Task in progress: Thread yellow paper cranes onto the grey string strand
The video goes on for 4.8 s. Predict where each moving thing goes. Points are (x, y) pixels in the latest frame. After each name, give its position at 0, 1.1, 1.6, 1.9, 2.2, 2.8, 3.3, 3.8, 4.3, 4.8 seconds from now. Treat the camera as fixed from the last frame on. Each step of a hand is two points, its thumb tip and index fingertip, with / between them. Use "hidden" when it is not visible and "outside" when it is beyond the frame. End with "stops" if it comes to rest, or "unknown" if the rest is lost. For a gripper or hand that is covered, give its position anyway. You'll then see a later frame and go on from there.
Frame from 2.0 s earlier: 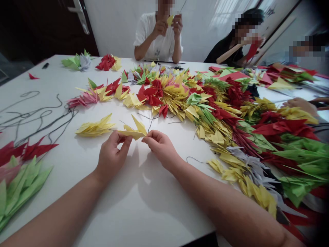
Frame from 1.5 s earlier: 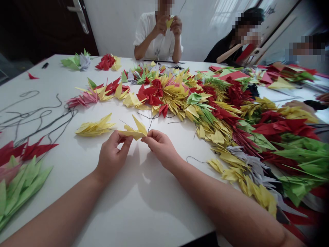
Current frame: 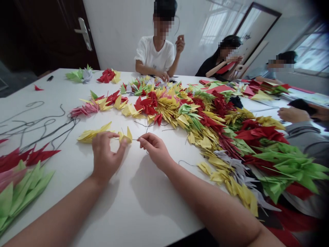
grey string strand: (146, 130) (144, 137) (144, 138) (145, 137) (145, 137) (145, 137) (145, 136) (145, 136) (143, 139) (142, 139)
left hand: (126, 141)/(121, 139) (135, 150)/(136, 149) (135, 152)/(138, 151) (135, 153)/(137, 152) (135, 152)/(136, 152) (137, 153)/(138, 150) (134, 151)/(135, 151) (131, 148)/(133, 150) (121, 140)/(123, 146) (117, 137)/(113, 135)
right hand: (140, 139)/(139, 142) (140, 151)/(140, 156) (141, 152)/(141, 156) (141, 152)/(141, 156) (141, 152)/(142, 155) (141, 152)/(141, 156) (139, 151)/(140, 154) (138, 148)/(138, 150) stops

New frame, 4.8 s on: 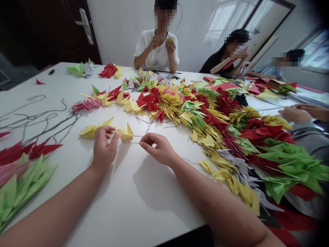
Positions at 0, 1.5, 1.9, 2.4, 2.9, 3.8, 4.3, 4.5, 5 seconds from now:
thin wire threading needle: (134, 143) (150, 194) (150, 194) (151, 198) (148, 197) (123, 149) hidden hidden hidden
left hand: (118, 132)/(114, 130) (130, 136)/(127, 139) (131, 140)/(130, 140) (149, 192)/(150, 189) (132, 185)/(134, 192) (122, 145)/(124, 144) (124, 146)/(125, 145) stops
right hand: (140, 143)/(141, 145) (142, 142)/(142, 144) (142, 140)/(143, 142) (150, 132)/(150, 134) (147, 133)/(149, 135) (143, 140)/(144, 140) stops

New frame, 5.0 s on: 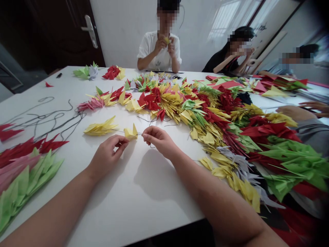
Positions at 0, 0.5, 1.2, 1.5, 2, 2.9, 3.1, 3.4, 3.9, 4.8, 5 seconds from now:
grey string strand: (141, 135) (140, 137) (140, 137) (139, 137) (139, 138) (138, 142) (138, 142) (138, 142) (137, 140) (141, 135) (141, 137)
left hand: (127, 143)/(128, 142) (129, 146)/(130, 146) (129, 146)/(130, 145) (129, 146)/(130, 145) (130, 147)/(131, 146) (132, 149)/(132, 150) (131, 150)/(133, 151) (131, 150)/(132, 151) (131, 150)/(132, 151) (129, 146)/(128, 147) (129, 146)/(128, 147)
right hand: (142, 135)/(145, 136) (140, 137)/(141, 138) (141, 137)/(143, 138) (140, 138)/(141, 138) (138, 140)/(139, 139) (138, 142)/(140, 143) (139, 142)/(140, 143) (140, 143)/(140, 144) (138, 142)/(140, 143) (150, 127)/(152, 130) (148, 131)/(150, 130)

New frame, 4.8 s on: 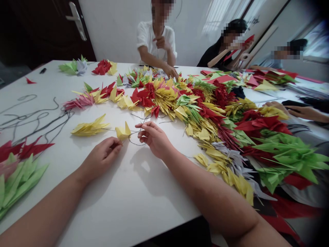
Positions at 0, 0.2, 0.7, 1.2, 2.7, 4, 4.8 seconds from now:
yellow paper crane: (123, 132) (123, 132) (123, 132) (123, 132) (133, 132) (116, 123) (116, 124)
grey string strand: (134, 134) (133, 136) (140, 129) (135, 134) (122, 133) (129, 133) (130, 135)
left hand: (121, 146)/(121, 147) (121, 147)/(120, 148) (120, 147)/(121, 149) (120, 146)/(120, 149) (123, 141)/(122, 134) (118, 122)/(120, 129) (116, 121)/(118, 126)
right hand: (142, 125)/(145, 128) (140, 129)/(143, 129) (125, 146)/(129, 144) (138, 126)/(136, 132) (133, 130)/(136, 135) (129, 138)/(132, 142) (131, 139)/(134, 143)

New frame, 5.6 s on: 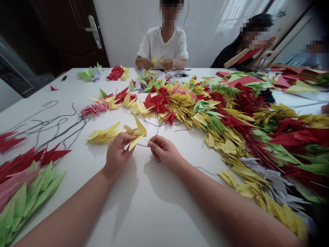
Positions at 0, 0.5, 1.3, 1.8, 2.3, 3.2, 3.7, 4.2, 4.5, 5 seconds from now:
yellow paper crane: (137, 132) (137, 132) (146, 138) (144, 140) (140, 142) stops
grey string strand: (144, 145) (143, 146) (158, 131) (157, 132) stops
left hand: (137, 142)/(135, 139) (138, 140)/(135, 139) (143, 148)/(144, 145) (138, 136)/(135, 132) (139, 137)/(136, 140) stops
right hand: (148, 142)/(150, 147) (146, 147)/(149, 151) (147, 143)/(149, 146) (145, 146)/(147, 148) (144, 150)/(145, 152) (143, 152)/(143, 154) (143, 152)/(144, 154) (144, 153)/(143, 154) (144, 153)/(144, 155) (143, 149)/(146, 152)

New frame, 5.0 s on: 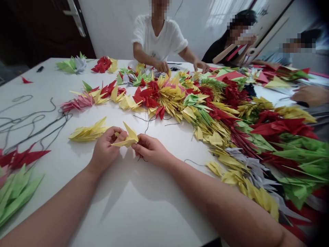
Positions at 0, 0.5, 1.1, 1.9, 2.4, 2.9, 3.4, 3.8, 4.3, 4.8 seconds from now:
yellow paper crane: (128, 138) (127, 138) (128, 139) (131, 141) (130, 142) (125, 153) (132, 147) (133, 147) (132, 146) (141, 146)
thin wire threading needle: hidden hidden hidden hidden hidden (120, 143) (115, 132) (116, 133) (124, 136) hidden
left hand: (127, 132)/(124, 136) (125, 131)/(122, 135) (124, 132)/(124, 136) (129, 135)/(126, 133) (125, 132)/(122, 131) (116, 126)/(113, 126) (106, 123)/(105, 122) (113, 126)/(112, 125) (120, 129)/(120, 126) (136, 151)/(135, 148)
right hand: (131, 145)/(134, 148) (131, 149)/(135, 146) (134, 139)/(134, 140) (137, 139)/(142, 143) (136, 140)/(142, 144) (133, 149)/(134, 153) (139, 144)/(142, 150) (140, 143)/(145, 149) (139, 143)/(144, 150) (145, 135)/(146, 142)

